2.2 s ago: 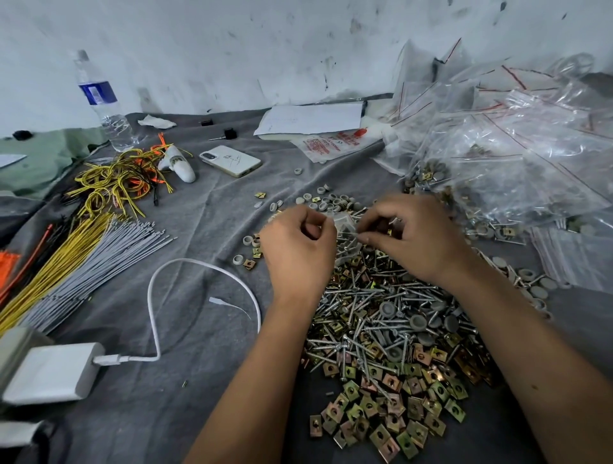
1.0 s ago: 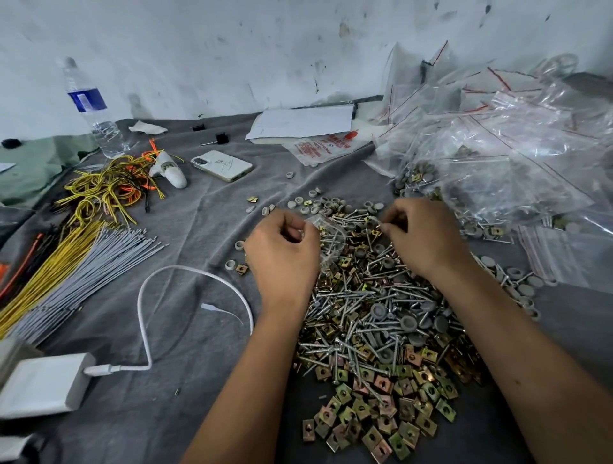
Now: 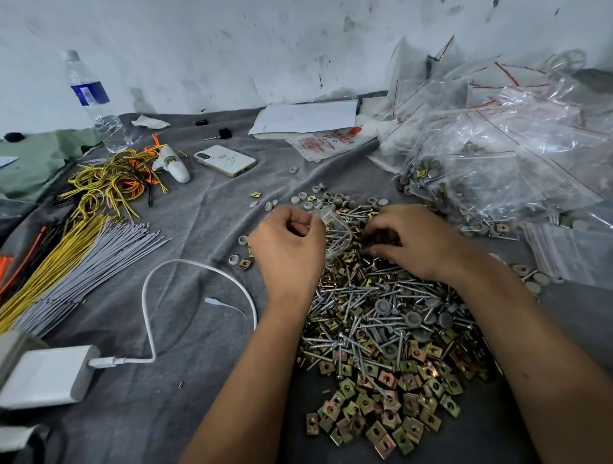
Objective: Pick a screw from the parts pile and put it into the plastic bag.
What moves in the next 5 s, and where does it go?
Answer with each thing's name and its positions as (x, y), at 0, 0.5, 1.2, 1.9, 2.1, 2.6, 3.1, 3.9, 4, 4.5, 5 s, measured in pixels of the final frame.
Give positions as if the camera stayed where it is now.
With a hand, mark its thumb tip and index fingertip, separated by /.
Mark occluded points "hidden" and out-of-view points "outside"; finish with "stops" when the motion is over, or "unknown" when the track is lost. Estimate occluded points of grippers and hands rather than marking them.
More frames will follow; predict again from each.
small clear zip bag: (336, 232) (339, 232) (341, 233) (343, 233) (341, 231) (339, 229) (337, 230) (339, 230) (337, 229) (331, 230) (325, 227)
silver screw: hidden hidden (383, 259) (356, 210) hidden hidden hidden hidden hidden hidden hidden
square metal washer: hidden hidden hidden hidden hidden (369, 235) (345, 222) hidden hidden hidden hidden
left hand: (312, 219)/(316, 226) (318, 219)/(322, 226) (321, 219)/(324, 229) (326, 216)/(328, 226) (322, 216)/(326, 225) (322, 215)/(324, 224) (322, 215)/(324, 223) (324, 217)/(326, 225) (322, 217)/(324, 225) (308, 216)/(311, 222) (300, 215)/(303, 222)
right hand: (362, 252)/(358, 238) (360, 230)/(358, 217) (382, 265)/(386, 257) (367, 213)/(364, 199) (382, 231)/(371, 209) (376, 232)/(371, 225) (350, 230)/(346, 214) (346, 228)/(346, 215) (343, 233)/(343, 224) (361, 226)/(354, 203) (364, 237)/(360, 233)

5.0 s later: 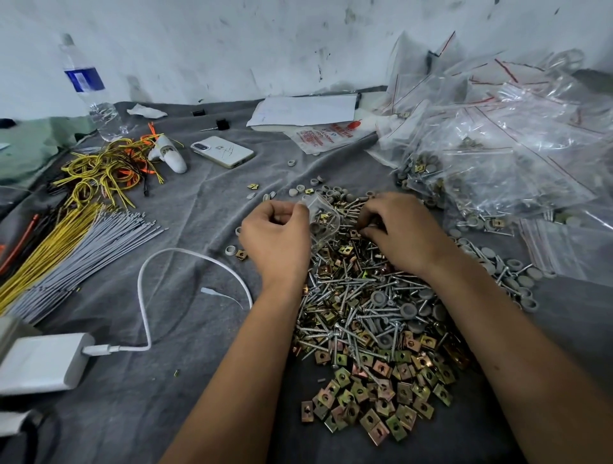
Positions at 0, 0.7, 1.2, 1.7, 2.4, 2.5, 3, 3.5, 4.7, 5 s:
left hand: (298, 206)/(301, 213) (310, 207)/(313, 213) (310, 210)/(312, 215) (309, 215)/(313, 217) (313, 207)/(316, 212) (312, 207)/(315, 210) (310, 207)/(314, 212) (313, 207)/(317, 212) (314, 212)/(317, 214) (317, 207)/(318, 211)
right hand: (361, 230)/(358, 226) (358, 209)/(354, 193) (369, 232)/(366, 226) (377, 203)/(378, 200) (368, 215)/(363, 208) (362, 226)/(362, 216) (361, 228)/(362, 224) (366, 203)/(362, 193) (368, 197)/(369, 192) (341, 217)/(338, 203)

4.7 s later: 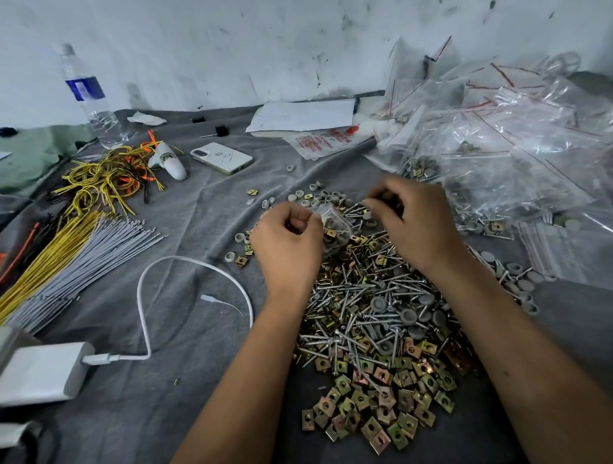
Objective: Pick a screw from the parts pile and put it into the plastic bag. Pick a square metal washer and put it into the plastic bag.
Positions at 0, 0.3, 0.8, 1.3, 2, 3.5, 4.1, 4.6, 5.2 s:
small clear zip bag: (333, 227) (332, 226) (337, 213) (314, 220) (317, 216) (327, 216) (327, 228) (324, 230) (321, 231)
left hand: (313, 217)/(316, 220) (315, 213)/(317, 217) (315, 204)/(313, 212) (292, 208)/(293, 213) (307, 219)/(302, 218) (309, 214)/(307, 223) (346, 224)/(343, 215) (345, 224)/(354, 219) (345, 225)/(348, 212)
right hand: (366, 202)/(368, 197) (340, 223)/(337, 209) (345, 200)/(350, 193) (376, 220)/(364, 205) (379, 220)/(379, 206) (339, 209)/(352, 232) (344, 207)/(353, 231) (344, 208)/(354, 233) (352, 207)/(355, 235)

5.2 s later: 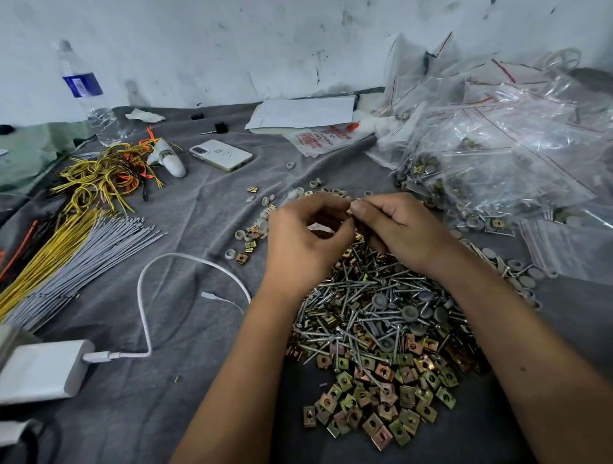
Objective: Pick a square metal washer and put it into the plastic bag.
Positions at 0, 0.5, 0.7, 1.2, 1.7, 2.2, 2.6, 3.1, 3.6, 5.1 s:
small clear zip bag: (322, 228) (322, 232) (325, 234) (326, 231) (319, 229) (329, 217) (323, 213) (335, 215) (334, 224) (322, 204)
square metal washer: (350, 212) (356, 215) (358, 216) (365, 219) (360, 211) hidden hidden hidden hidden hidden
left hand: (346, 221)/(349, 209) (349, 235)/(353, 229) (356, 240)/(352, 236) (365, 226)/(358, 227) (356, 218)/(347, 221) (314, 219)/(317, 221) (305, 213)/(311, 214) (325, 223)/(344, 203) (323, 220)/(326, 212) (308, 211)/(305, 204)
right hand: (353, 203)/(356, 232) (349, 219)/(354, 243) (350, 228)/(356, 249) (362, 206)/(373, 232) (363, 203)/(363, 214) (357, 283)/(355, 276) (352, 229)/(341, 223) (342, 220)/(349, 207) (359, 213)/(363, 206) (320, 225)/(328, 235)

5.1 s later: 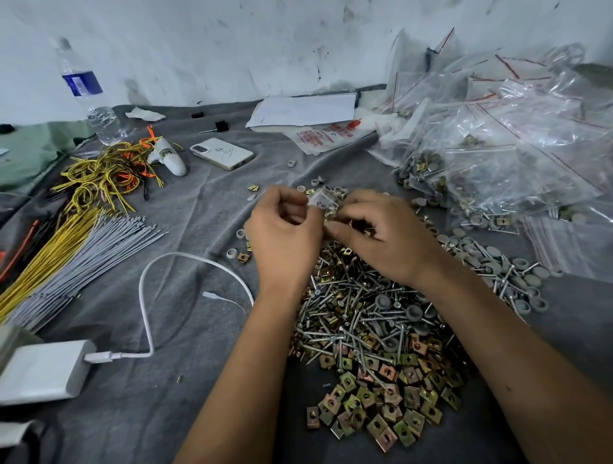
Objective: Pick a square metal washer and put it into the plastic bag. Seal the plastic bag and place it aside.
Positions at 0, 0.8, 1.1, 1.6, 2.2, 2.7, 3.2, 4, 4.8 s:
small clear zip bag: (324, 203) (323, 163) (352, 219) (360, 207) (348, 222) (347, 251) (349, 256) (354, 258) (362, 256)
left hand: (309, 210)/(307, 203) (279, 171)/(307, 170) (312, 178)/(325, 176) (339, 193)/(334, 185) (307, 191)/(289, 192) (323, 216)/(304, 216) (353, 216)/(348, 209) (346, 217)/(343, 219) (339, 212)/(333, 216)
right hand: (322, 224)/(331, 234) (344, 120)/(335, 128) (363, 156)/(350, 159) (380, 153)/(375, 143) (367, 212)/(361, 220) (363, 200)/(359, 199) (356, 210)/(350, 206) (365, 209)/(362, 206) (376, 202)/(373, 197)

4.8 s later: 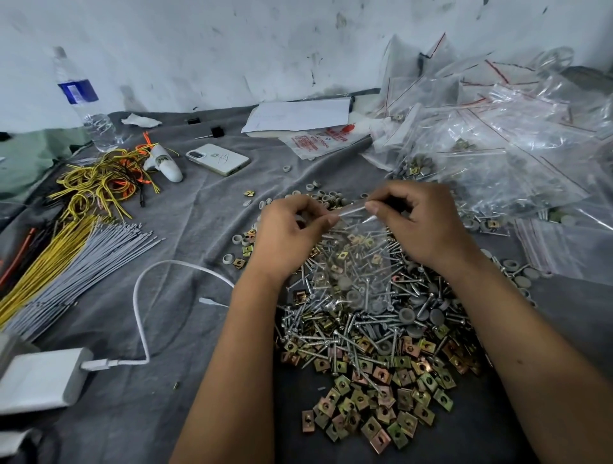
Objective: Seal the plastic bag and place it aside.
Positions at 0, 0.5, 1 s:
small clear zip bag: (356, 260) (356, 254) (383, 220)
left hand: (332, 217)/(327, 221) (324, 210)/(319, 219) (334, 199)/(333, 212)
right hand: (369, 207)/(366, 202) (372, 202)/(372, 205) (390, 166)/(388, 170)

